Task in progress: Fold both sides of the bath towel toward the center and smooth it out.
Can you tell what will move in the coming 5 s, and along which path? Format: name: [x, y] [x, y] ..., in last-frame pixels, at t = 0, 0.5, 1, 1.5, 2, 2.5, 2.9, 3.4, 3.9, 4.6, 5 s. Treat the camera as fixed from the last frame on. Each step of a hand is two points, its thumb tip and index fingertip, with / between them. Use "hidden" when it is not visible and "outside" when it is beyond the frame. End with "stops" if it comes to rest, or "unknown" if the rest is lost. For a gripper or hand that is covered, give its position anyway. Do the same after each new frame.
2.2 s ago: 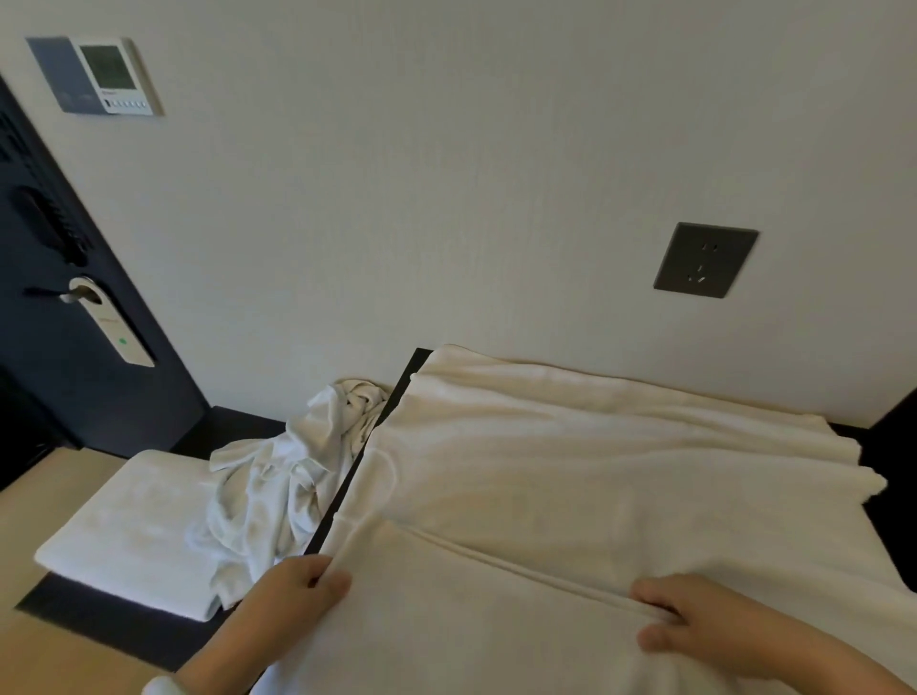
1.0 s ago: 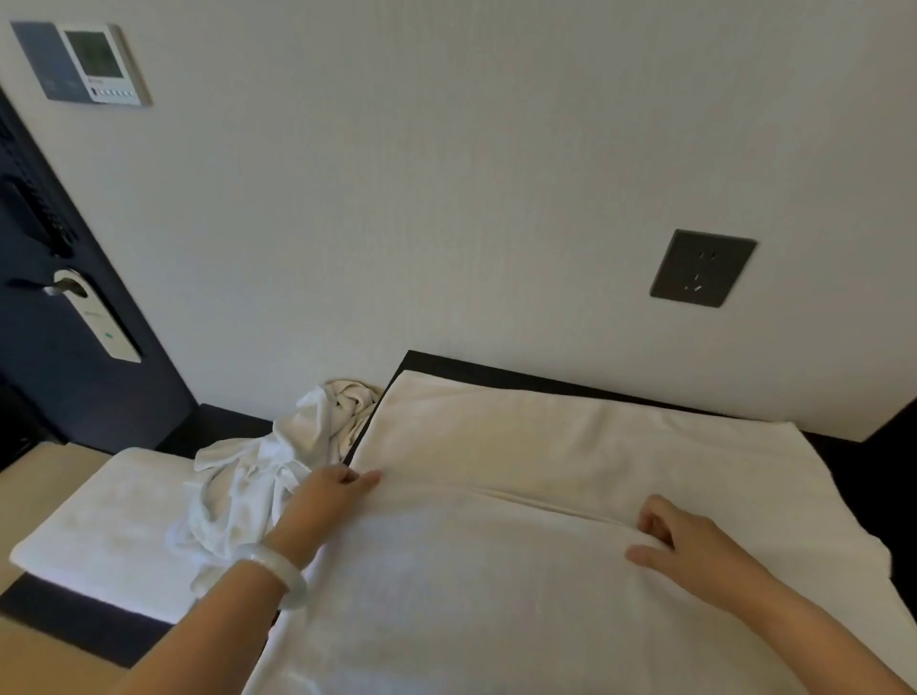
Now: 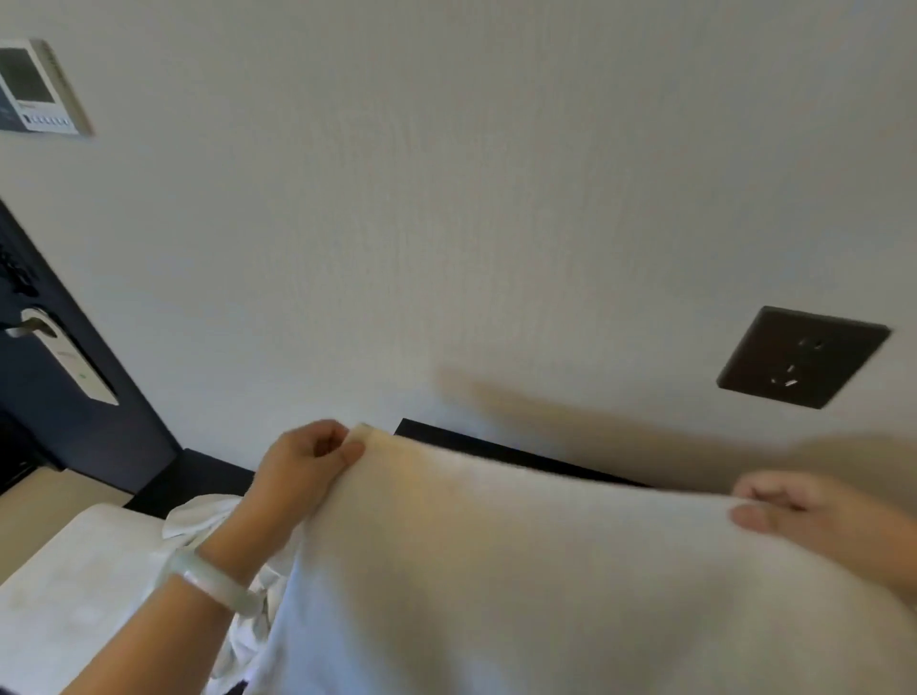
white bath towel with embossed lettering: [573, 595] [586, 605] [571, 610] [489, 646] [476, 654] [543, 669] outside outside outside outside outside
left hand: [363, 442]/[354, 460] [379, 455]/[380, 472] [374, 457]/[369, 473] outside outside [387, 618]/[380, 548] [383, 617]/[374, 547] outside/[425, 630] outside/[398, 618] outside outside
right hand: [726, 515]/[740, 529] [666, 507]/[692, 525] [412, 513]/[411, 464] [356, 520]/[364, 470] [354, 517]/[367, 465] [513, 570]/[522, 517] [503, 689]/[521, 609] outside/[510, 665] outside outside outside

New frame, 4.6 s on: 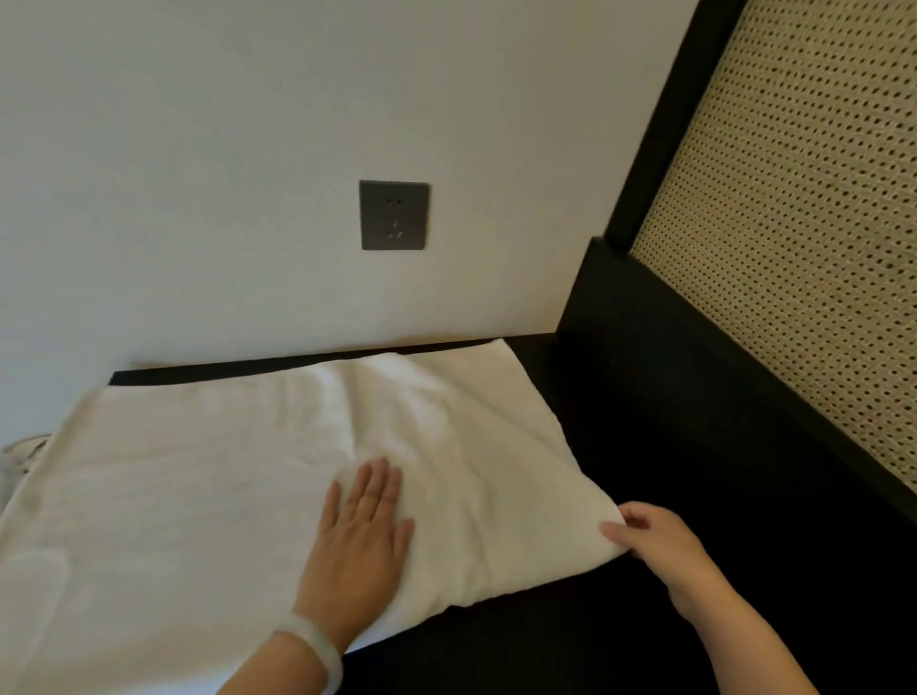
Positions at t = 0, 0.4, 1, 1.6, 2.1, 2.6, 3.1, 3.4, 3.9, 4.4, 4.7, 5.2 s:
white bath towel with embossed lettering: [294, 509] [296, 508] [308, 506] [340, 481] [349, 485] [357, 477] [352, 475] [342, 479] [352, 474] [343, 475] [355, 452] [346, 452]
left hand: [409, 517]/[394, 472] [404, 521]/[393, 458] [405, 525]/[395, 465] [416, 511]/[414, 469] [388, 454]/[368, 459] [372, 429]/[352, 400] [369, 432]/[352, 411] [371, 435]/[354, 400] [370, 402]/[363, 385] [412, 441]/[434, 419] [427, 341]/[425, 312] [363, 371]/[360, 358]
right hand: [598, 524]/[594, 523] [602, 540]/[607, 547] [598, 523]/[610, 538] [543, 441]/[561, 442] [544, 453]/[571, 459] [589, 447]/[602, 448] [511, 357]/[518, 359] [471, 370]/[482, 370] [424, 513]/[401, 520] [450, 433]/[452, 431] [489, 345]/[492, 346] [503, 359]/[493, 340]

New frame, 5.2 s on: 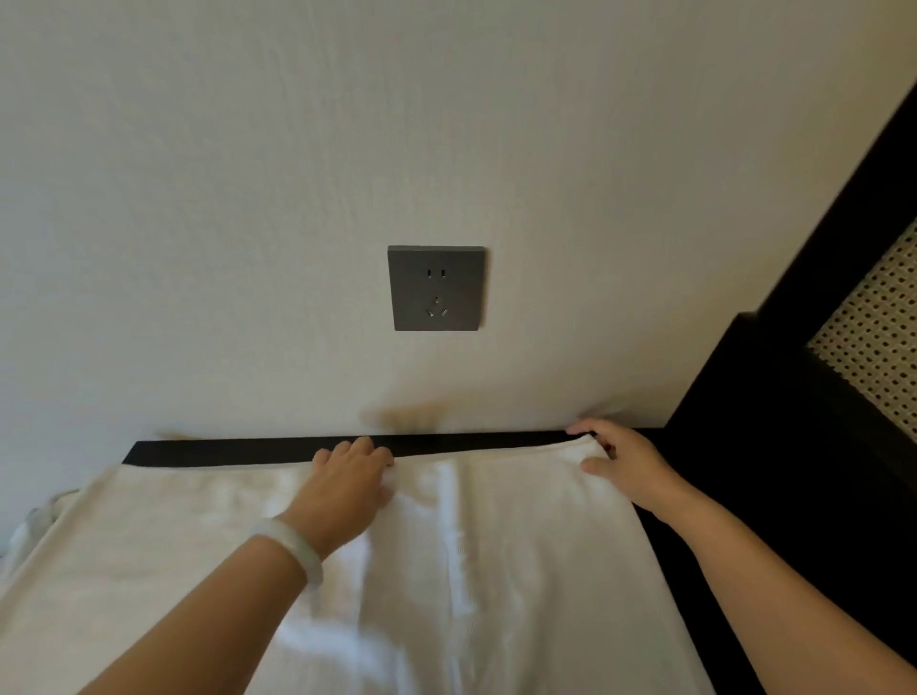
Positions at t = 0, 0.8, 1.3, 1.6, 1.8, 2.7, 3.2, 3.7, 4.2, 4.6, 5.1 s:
white bath towel with embossed lettering: [358, 588] [369, 586] [364, 580] [366, 580] [357, 580] [361, 629] [353, 656] [349, 625] [356, 598] [346, 606] [344, 617]
left hand: [392, 475]/[394, 452] [392, 491]/[378, 477] [375, 453]/[352, 462] [363, 451]/[345, 464] [358, 450]/[341, 460] [511, 617]/[513, 547] [510, 613]/[513, 537] [408, 624]/[399, 574] [369, 533]/[369, 479] [412, 529]/[414, 489] [418, 527]/[410, 472]
right hand: [585, 467]/[572, 439] [584, 455]/[591, 452] [588, 446]/[594, 438] [527, 482]/[522, 451] [554, 469]/[561, 428] outside outside/[609, 634] [408, 555]/[412, 500] [420, 524]/[430, 473] [421, 527]/[429, 470] [458, 566]/[476, 510]

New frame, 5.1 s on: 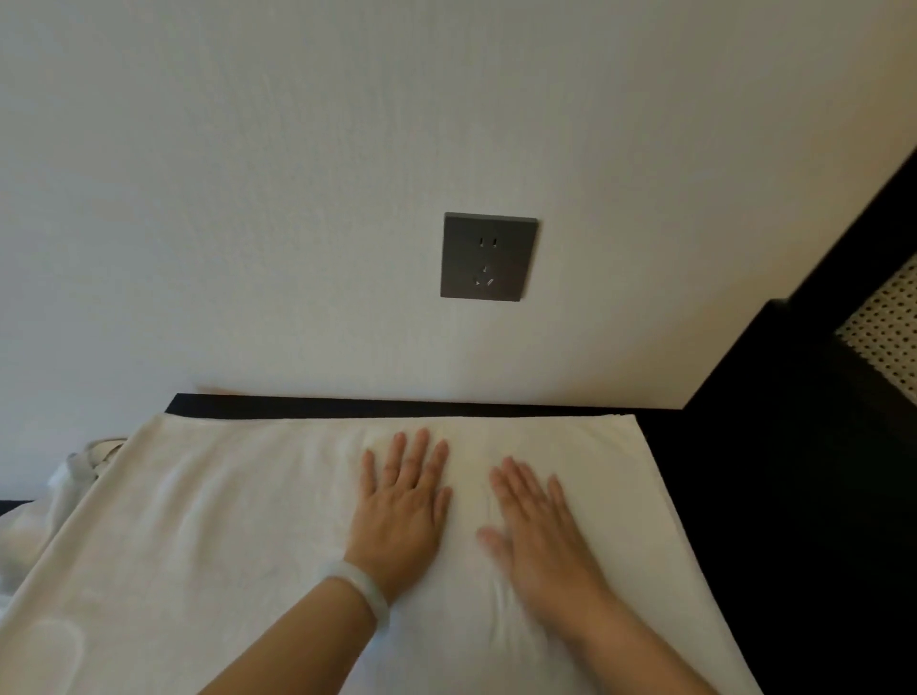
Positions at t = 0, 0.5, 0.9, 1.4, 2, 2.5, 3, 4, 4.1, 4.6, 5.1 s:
white bath towel with embossed lettering: [380, 562] [382, 593] [359, 626] [340, 653] [369, 639] [323, 586] [323, 537] [309, 511] [311, 510] [314, 517] [326, 546]
left hand: [450, 484]/[442, 434] [460, 616]/[447, 556] [462, 610]/[451, 534] [463, 651]/[444, 578] [183, 679]/[181, 586] [55, 640]/[40, 569] [184, 487]/[194, 443] [162, 413]/[160, 410] [159, 410]/[156, 410] [160, 459]/[152, 417] [227, 521]/[237, 472]
right hand: [488, 521]/[503, 474] [501, 581]/[522, 538] [608, 623]/[656, 563] outside/[760, 647] [419, 650]/[477, 626] [292, 508]/[323, 464] [265, 458]/[279, 411] [260, 460]/[276, 413] [253, 459]/[273, 416] [263, 463]/[276, 414] [270, 479]/[274, 432]

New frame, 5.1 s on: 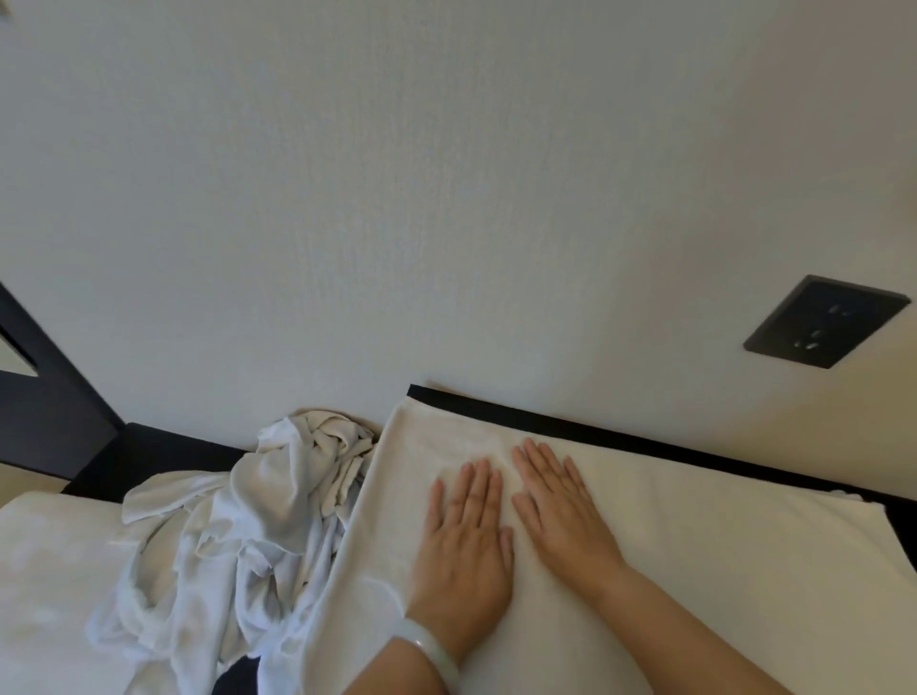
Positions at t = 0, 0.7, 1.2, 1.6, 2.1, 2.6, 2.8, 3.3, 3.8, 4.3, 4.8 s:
white bath towel with embossed lettering: [595, 573] [627, 641] [622, 642] [609, 637] [616, 648] [643, 667] [651, 673] [560, 670] [553, 646] [542, 648] [542, 655]
left hand: [507, 527]/[492, 477] [583, 561]/[565, 507] [717, 652]/[672, 585] [694, 657]/[667, 591] [695, 650]/[671, 582] [711, 654]/[680, 568] [703, 650]/[673, 566] [601, 574]/[596, 538] [625, 653]/[605, 597] [673, 669]/[657, 675] outside
right hand: [518, 489]/[519, 442] [719, 630]/[722, 566] outside [823, 559]/[817, 515] outside outside outside outside/[648, 634] [674, 638]/[689, 569] [622, 553]/[650, 531] [576, 550]/[610, 507]

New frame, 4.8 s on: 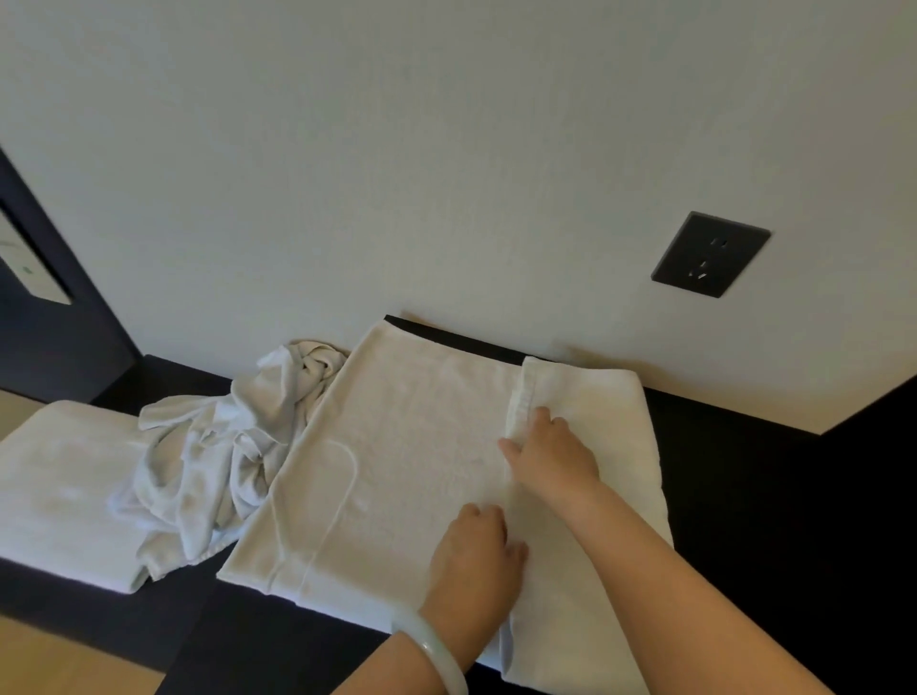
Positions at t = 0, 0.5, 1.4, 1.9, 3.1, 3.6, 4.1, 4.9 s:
white bath towel with embossed lettering: [466, 504] [474, 503] [468, 499] [467, 498] [459, 509] [457, 508] [475, 476] [497, 435]
left hand: [522, 528]/[506, 532] [611, 526]/[609, 523] [545, 563]/[534, 550] [563, 613]/[536, 572] [555, 529]/[525, 503] [544, 541]/[520, 511] [573, 404]/[553, 407] [587, 391]/[603, 380]
right hand: [504, 435]/[540, 410] [635, 379]/[658, 344] [641, 509]/[639, 479] outside/[660, 601] [627, 557]/[647, 508] [592, 542]/[613, 486] [592, 466]/[617, 421] [620, 363]/[598, 378]

